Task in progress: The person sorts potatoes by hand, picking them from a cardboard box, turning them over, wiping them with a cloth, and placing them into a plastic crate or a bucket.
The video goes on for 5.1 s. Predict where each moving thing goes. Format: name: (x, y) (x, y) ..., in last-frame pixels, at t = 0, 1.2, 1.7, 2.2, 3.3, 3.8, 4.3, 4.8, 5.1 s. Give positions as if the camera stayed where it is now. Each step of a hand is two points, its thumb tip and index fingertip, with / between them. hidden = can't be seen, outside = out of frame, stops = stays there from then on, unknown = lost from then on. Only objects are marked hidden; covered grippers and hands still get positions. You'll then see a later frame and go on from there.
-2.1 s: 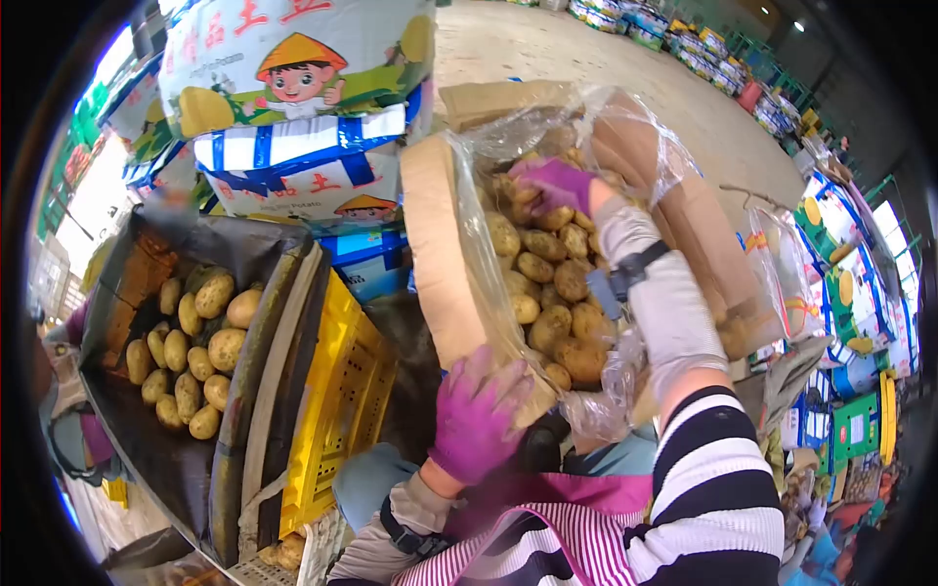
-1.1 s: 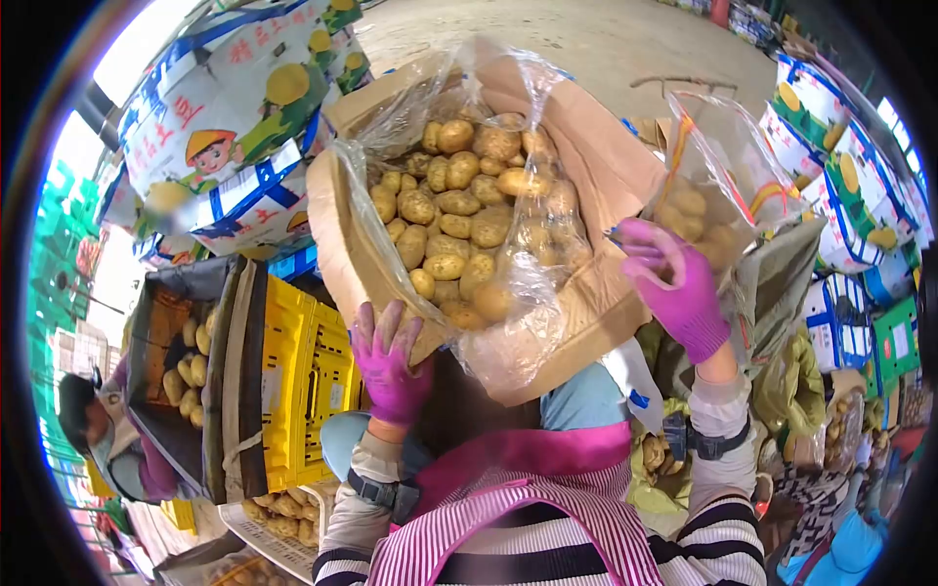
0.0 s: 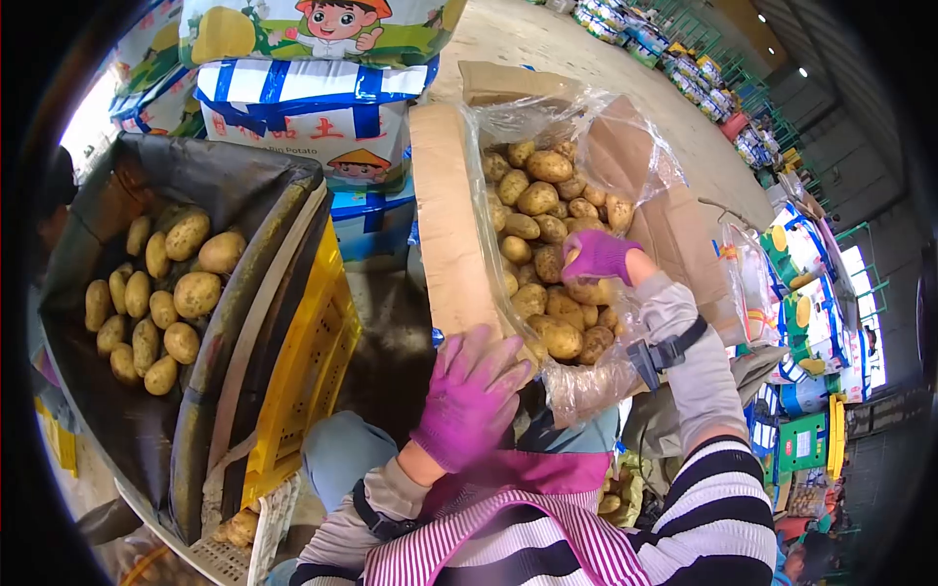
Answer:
long brown-patched potato: hidden hidden (579, 358) (514, 363) (423, 284) (405, 276) (432, 281) (447, 287) (424, 276)
small potato: hidden hidden (625, 370) (657, 409) hidden hidden hidden hidden hidden
smooth yellow oval potato: hidden hidden hidden hidden (520, 238) (475, 304) (485, 331) (489, 348) (470, 336)
speckled yellow potato: hidden hidden hidden hidden hidden hidden (581, 196) (510, 287) (485, 275)
left hand: (509, 397)/(526, 367) (522, 379)/(536, 359) (566, 378)/(546, 310) (497, 350)/(535, 332) (382, 278)/(452, 248) (362, 283)/(434, 241) (387, 283)/(466, 246) (419, 304)/(479, 250) (371, 282)/(450, 237)
right hand: (567, 273)/(573, 265) (514, 242)/(509, 218) (614, 345)/(582, 309) (674, 394)/(661, 392) (523, 256)/(538, 246) (569, 215)/(573, 199) (570, 202)/(570, 187) (571, 208)/(576, 193) (578, 196)/(588, 188)

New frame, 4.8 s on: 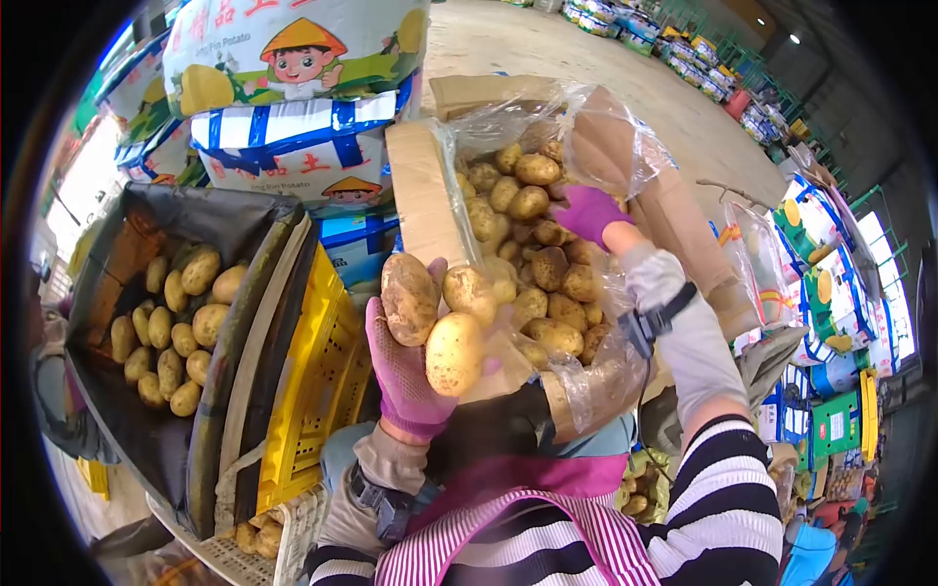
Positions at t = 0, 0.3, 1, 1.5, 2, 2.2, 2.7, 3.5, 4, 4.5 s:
long brown-patched potato: (409, 299) (394, 291) (414, 413) hidden hidden hidden hidden hidden hidden hidden
smooth yellow oval potato: (454, 353) (440, 343) (466, 449) hidden hidden hidden hidden hidden hidden hidden
speckled yellow potato: (469, 293) (450, 284) (474, 398) hidden hidden hidden hidden hidden hidden hidden
left hand: (380, 316)/(440, 260) (346, 300)/(416, 252) (413, 438)/(471, 355) unknown
right hand: (555, 207)/(560, 191) (571, 194)/(580, 185) (567, 433)/(544, 350) (460, 528)/(415, 453) (527, 410)/(494, 360) (605, 386)/(595, 341) (590, 304)/(596, 279) (597, 310)/(610, 293) (563, 247)/(563, 243) (543, 228)/(540, 218)

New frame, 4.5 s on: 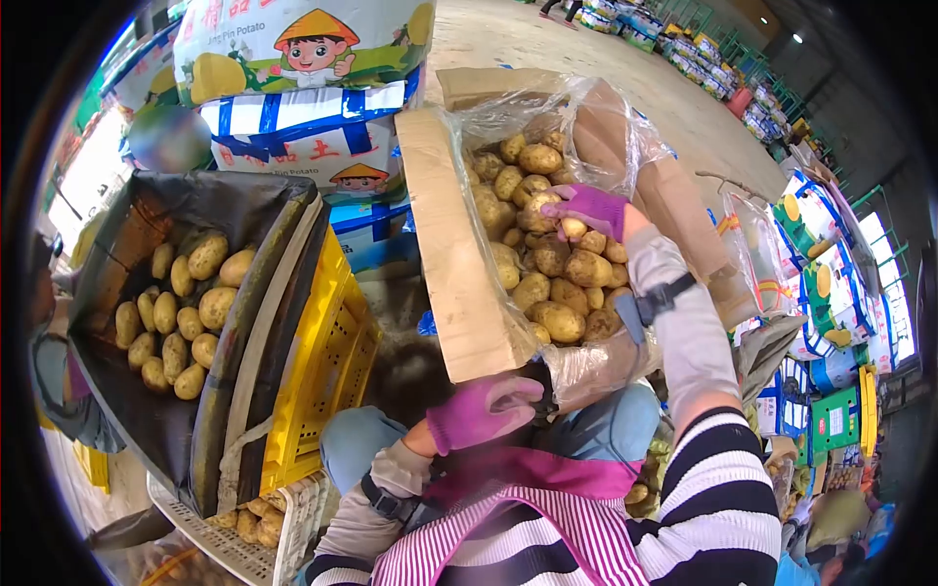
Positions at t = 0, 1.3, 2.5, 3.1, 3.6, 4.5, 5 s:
round blotchy potato: hidden (526, 419) (500, 425) (502, 419) (508, 421) hidden hidden
left hand: (527, 415)/(539, 388) (541, 451)/(513, 386) (494, 444)/(493, 392) (485, 417)/(493, 398) (477, 425)/(516, 412) unknown
right hand: (549, 213)/(546, 205) (660, 411)/(680, 360) (530, 414)/(515, 378) (522, 409)/(506, 391) (531, 393)/(518, 375) (482, 455)/(461, 430) (621, 374)/(634, 347)

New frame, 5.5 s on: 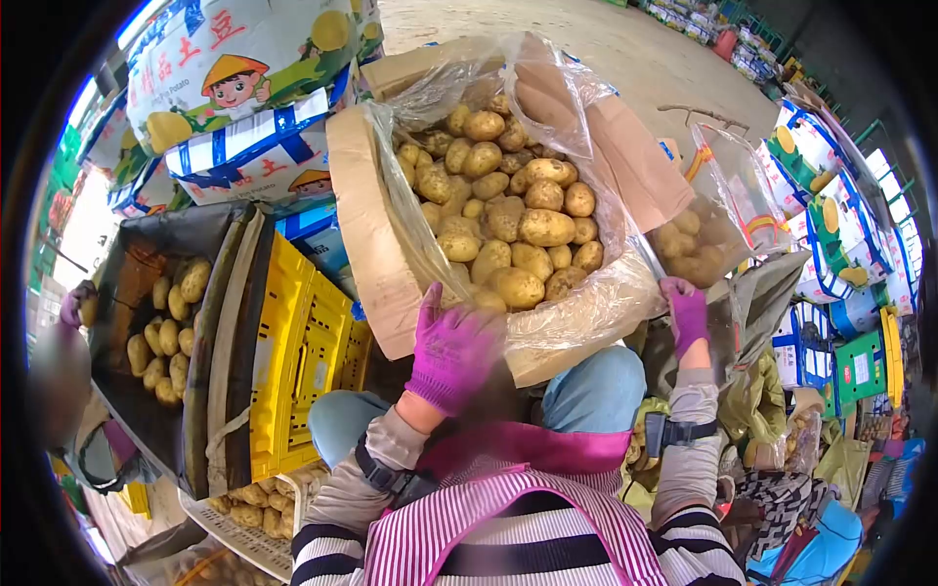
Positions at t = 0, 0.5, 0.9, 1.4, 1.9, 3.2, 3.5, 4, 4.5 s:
long yellow potato: (545, 227) (529, 227) (514, 235) (469, 305) (466, 316) (186, 386) stops
large dirty oval potato: hidden hidden hidden hidden hidden hidden (472, 217) (445, 340) (452, 349)
left hand: (497, 342)/(499, 322) (496, 361)/(496, 344) (472, 335)/(438, 281) (436, 341)/(432, 280) (442, 337)/(437, 293) (442, 312)/(432, 267) (433, 312)/(412, 264) (441, 379)/(410, 297) (440, 407)/(419, 314)
right hand: (665, 275)/(661, 275) (533, 239)/(518, 204) (527, 256)/(523, 203) (515, 279)/(492, 258) (510, 304)/(488, 279) (483, 236)/(494, 214) (476, 210)/(470, 192) (475, 389)/(475, 269) (506, 302)/(488, 273)

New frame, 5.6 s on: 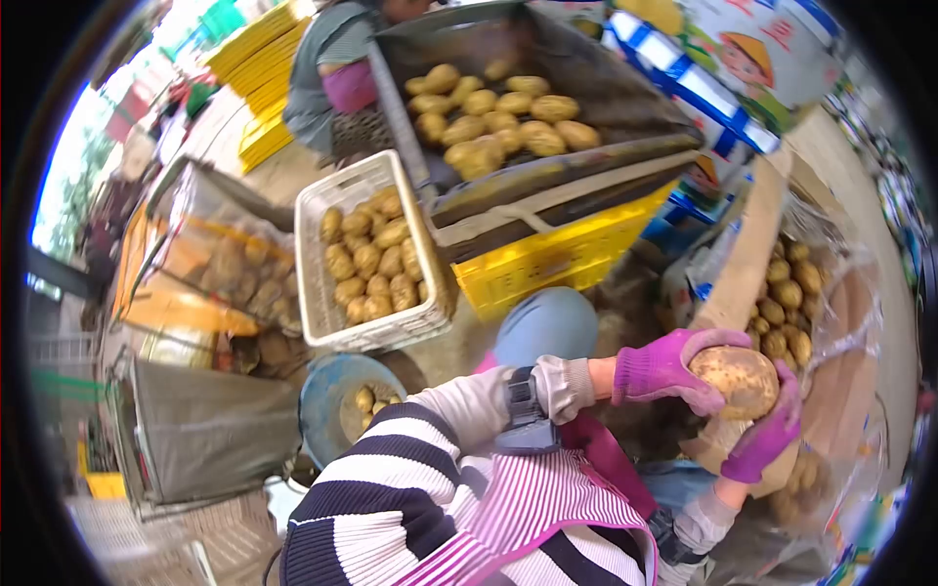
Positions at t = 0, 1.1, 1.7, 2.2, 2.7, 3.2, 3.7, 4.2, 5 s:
large round potato: hidden hidden (800, 332) (781, 359) (773, 368) (746, 338) (770, 382) (736, 405) (689, 335)
left hand: (717, 414)/(743, 332) (742, 371)/(768, 348) (748, 341)/(764, 308) (764, 381)/(776, 321) (767, 367)/(770, 338) (747, 322)/(757, 341) (774, 377)/(777, 383) (743, 403)/(749, 397) (695, 296)/(716, 314)
right hand: (789, 381)/(789, 359) (779, 335)/(784, 322) (803, 353)/(808, 313) (774, 386)/(809, 340) (755, 392)/(806, 358) (754, 573)/(769, 564) outside (509, 548)/(508, 548) (639, 440)/(649, 434)

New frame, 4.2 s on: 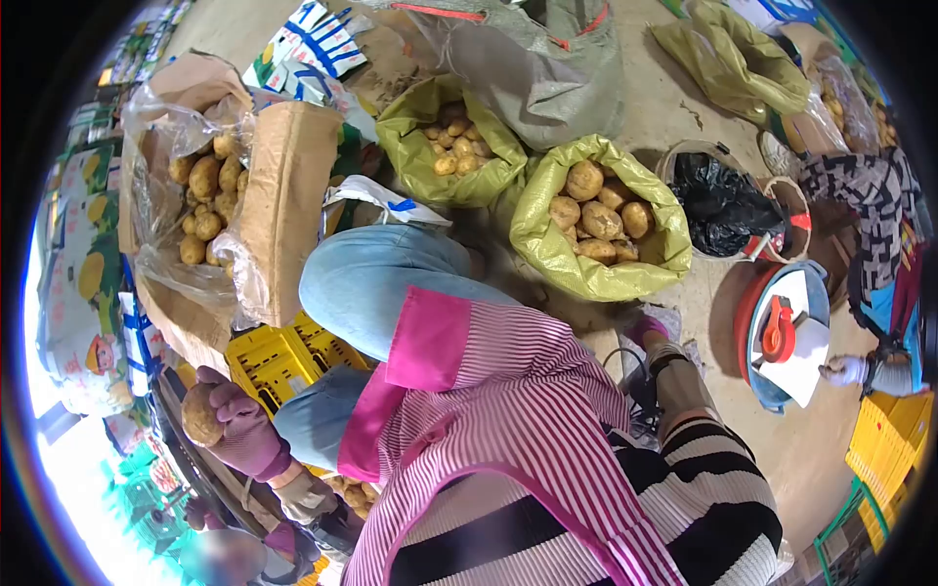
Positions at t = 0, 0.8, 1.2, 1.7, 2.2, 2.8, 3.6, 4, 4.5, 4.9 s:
large round potato: (202, 415) (213, 438) (202, 409) (207, 397) (176, 367) (172, 354) hidden hidden hidden hidden
grey-brown wiping cloth: hidden hidden (443, 204) (373, 216) (117, 398) (143, 298) (196, 118) (198, 140) (218, 130) (263, 111)
large yellow potato: hidden hidden hidden hidden hidden hidden hidden hidden (116, 229) (135, 413)
left hand: (196, 419)/(198, 377) (198, 445)/(197, 405) (183, 418)/(187, 373) (188, 408)/(189, 365) (188, 356)/(161, 338) (179, 354)/(161, 328) (113, 435)/(110, 430) (206, 186)/(193, 156) (105, 241)/(115, 204) (136, 417)/(119, 388)
right hand: (623, 331)/(627, 328) (446, 218)/(441, 202) (445, 212)/(440, 208) (415, 157)/(399, 145) (157, 433)/(136, 413) (155, 323)/(153, 294) (182, 114)/(184, 70) (215, 137)/(189, 116) (222, 124)/(218, 95) (259, 91)/(262, 59)

